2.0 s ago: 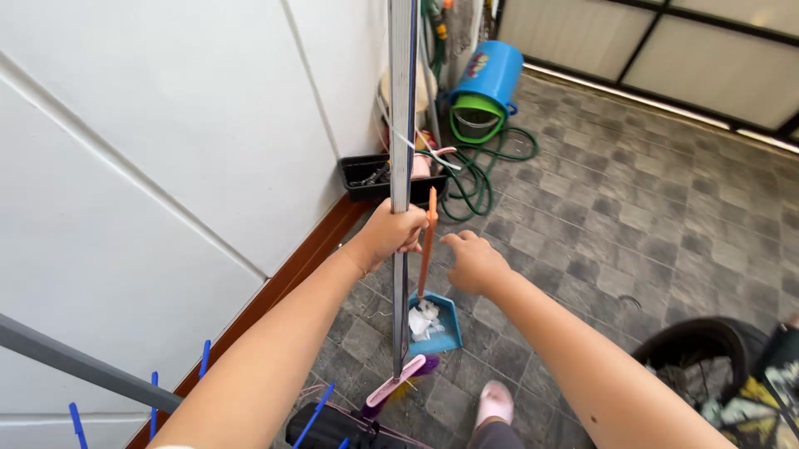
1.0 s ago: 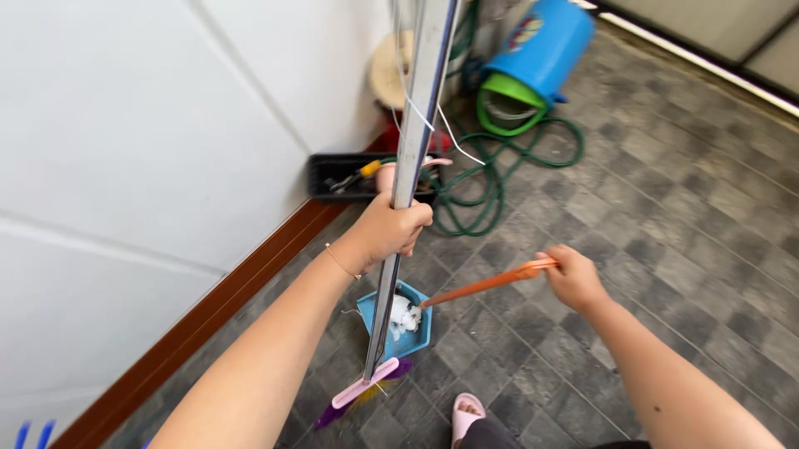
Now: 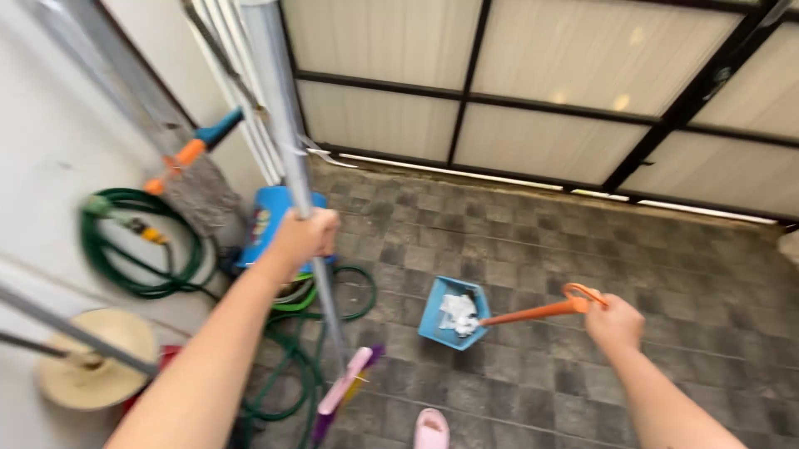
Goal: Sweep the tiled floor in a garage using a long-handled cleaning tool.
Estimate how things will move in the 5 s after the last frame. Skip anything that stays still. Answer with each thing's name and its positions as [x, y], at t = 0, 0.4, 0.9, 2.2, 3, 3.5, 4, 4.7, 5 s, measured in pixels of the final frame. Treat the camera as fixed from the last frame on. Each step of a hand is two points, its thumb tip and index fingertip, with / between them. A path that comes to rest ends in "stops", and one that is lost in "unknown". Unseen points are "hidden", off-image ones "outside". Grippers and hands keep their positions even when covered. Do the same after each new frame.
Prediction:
broom with metal handle and purple bristles: [303, 208] [316, 157] [308, 122] [343, 244] [566, 422] outside outside outside outside
blue dustpan with orange handle: [457, 313] [452, 269] [416, 213] [397, 219] hidden hidden hidden hidden hidden
left hand: [338, 216]/[329, 232] [341, 167]/[333, 178] [331, 130]/[327, 138] [367, 235]/[383, 248] [486, 407]/[510, 418] outside outside outside outside
right hand: [596, 289]/[601, 299] [535, 187]/[540, 195] [458, 127]/[462, 131] [371, 110]/[373, 111] [701, 353]/outside outside unknown

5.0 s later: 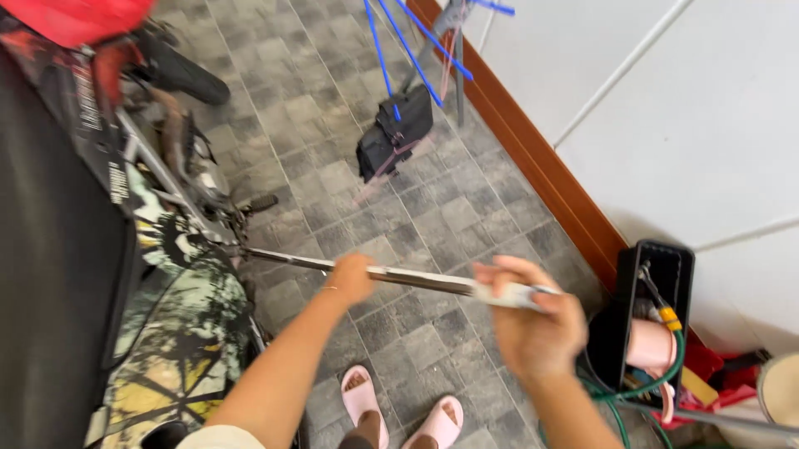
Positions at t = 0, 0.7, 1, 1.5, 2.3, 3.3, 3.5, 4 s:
broom with metal handle and purple bristles: [387, 274] [582, 342] [462, 328] [637, 386] [596, 393] [462, 371] [638, 430] outside
left hand: [374, 277]/[375, 273] [571, 341]/[560, 345] [441, 329]/[436, 325] [596, 370]/[586, 371] [539, 374]/[523, 370] [423, 349]/[420, 347] [574, 404]/[559, 399] outside

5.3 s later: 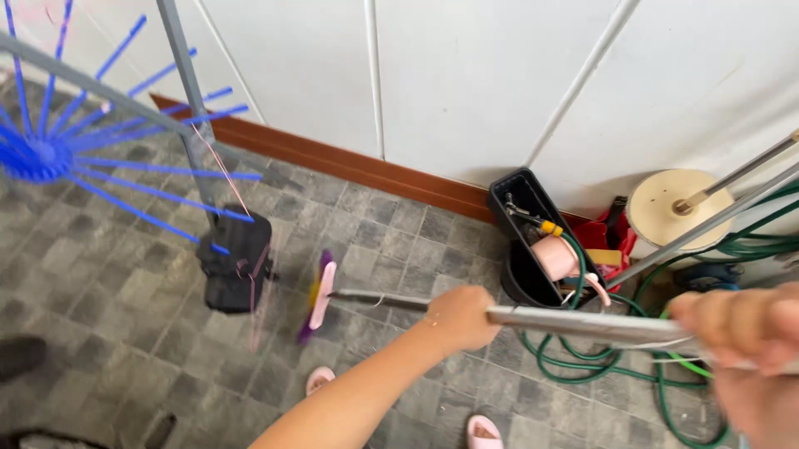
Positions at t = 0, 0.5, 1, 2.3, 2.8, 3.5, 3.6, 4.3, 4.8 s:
broom with metal handle and purple bristles: [509, 317] [419, 349] [456, 332] [326, 219] [477, 318] [317, 215] [311, 220] outside [411, 329]
left hand: [491, 321]/[485, 324] [424, 356]/[417, 358] [439, 329]/[431, 324] [323, 238]/[324, 236] [466, 326]/[465, 329] [327, 235]/[322, 233] [317, 237]/[316, 233] outside [404, 328]/[398, 317]
right hand: [774, 334]/[777, 376] [521, 377]/[521, 427] outside [383, 217]/[375, 221] [652, 408]/[635, 443] [323, 212]/[318, 224] [298, 210]/[296, 225] outside [483, 415]/[459, 434]

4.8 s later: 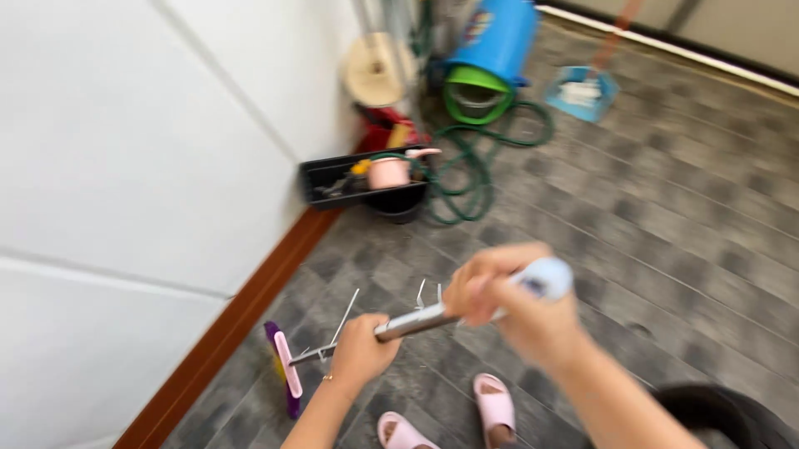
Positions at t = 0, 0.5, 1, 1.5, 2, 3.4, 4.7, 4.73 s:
broom with metal handle and purple bristles: [397, 327] [337, 323] [350, 289] [334, 285] [399, 315] outside [385, 448] [386, 447]
left hand: [398, 333]/[387, 335] [352, 320]/[347, 330] [371, 317]/[357, 307] [367, 317]/[368, 309] [412, 315]/[390, 316] [573, 424]/[566, 418] [385, 432]/[382, 437] [386, 433]/[383, 437]
right hand: [478, 289]/[488, 314] [387, 293]/[391, 307] [355, 320]/[404, 312] [289, 319]/[345, 336] [390, 374]/[434, 394] outside [437, 445]/outside [437, 444]/outside

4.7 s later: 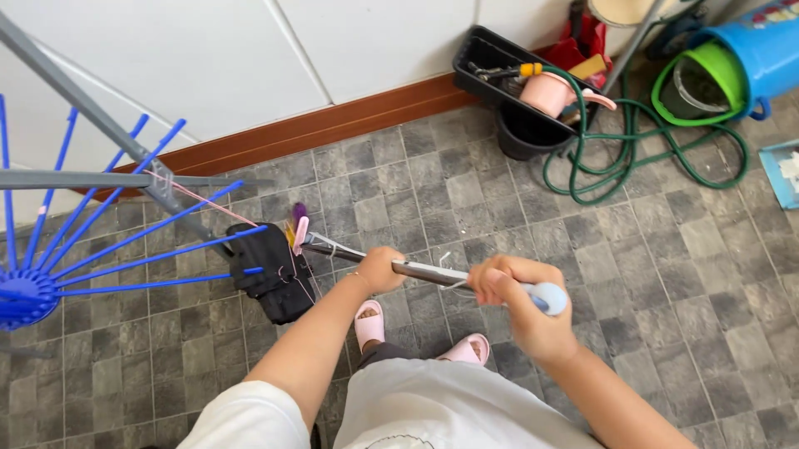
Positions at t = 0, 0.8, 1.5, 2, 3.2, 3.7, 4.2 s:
broom with metal handle and purple bristles: [415, 269] [620, 291] outside [567, 243] [637, 290] [517, 300] [537, 283]
left hand: [404, 272]/[399, 273] [561, 293]/[553, 288] [744, 331]/[722, 320] [520, 242]/[520, 241] [583, 304]/[552, 296] [500, 305]/[488, 307] [529, 292]/[511, 292]
right hand: [492, 275]/[501, 305] outside unknown

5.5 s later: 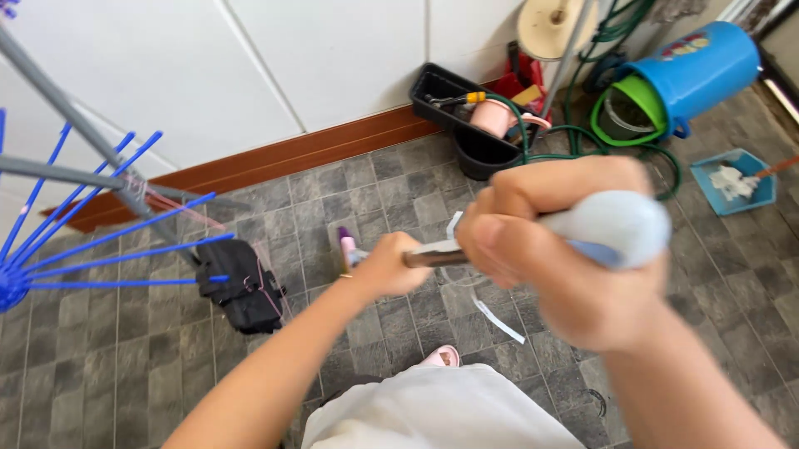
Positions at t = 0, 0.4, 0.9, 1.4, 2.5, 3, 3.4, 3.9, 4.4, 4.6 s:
broom with metal handle and purple bristles: [427, 256] [430, 275] [591, 273] [370, 240] [618, 221] [786, 202] outside [312, 225] [256, 188] [339, 185]
left hand: [430, 265]/[420, 272] [416, 284]/[409, 285] [573, 295]/[555, 287] [370, 260]/[352, 250] [568, 238]/[555, 234] [724, 264]/[705, 260] [729, 251]/[713, 241] [297, 228]/[338, 235] [252, 234]/[282, 238] [323, 238]/[351, 237]
right hand: [493, 228]/[543, 268] [498, 275]/[501, 299] [781, 237]/outside [386, 224]/[390, 256] [777, 204]/[777, 243] outside outside [46, 219]/[62, 226] [196, 86]/[205, 90] [306, 75]/[286, 71]

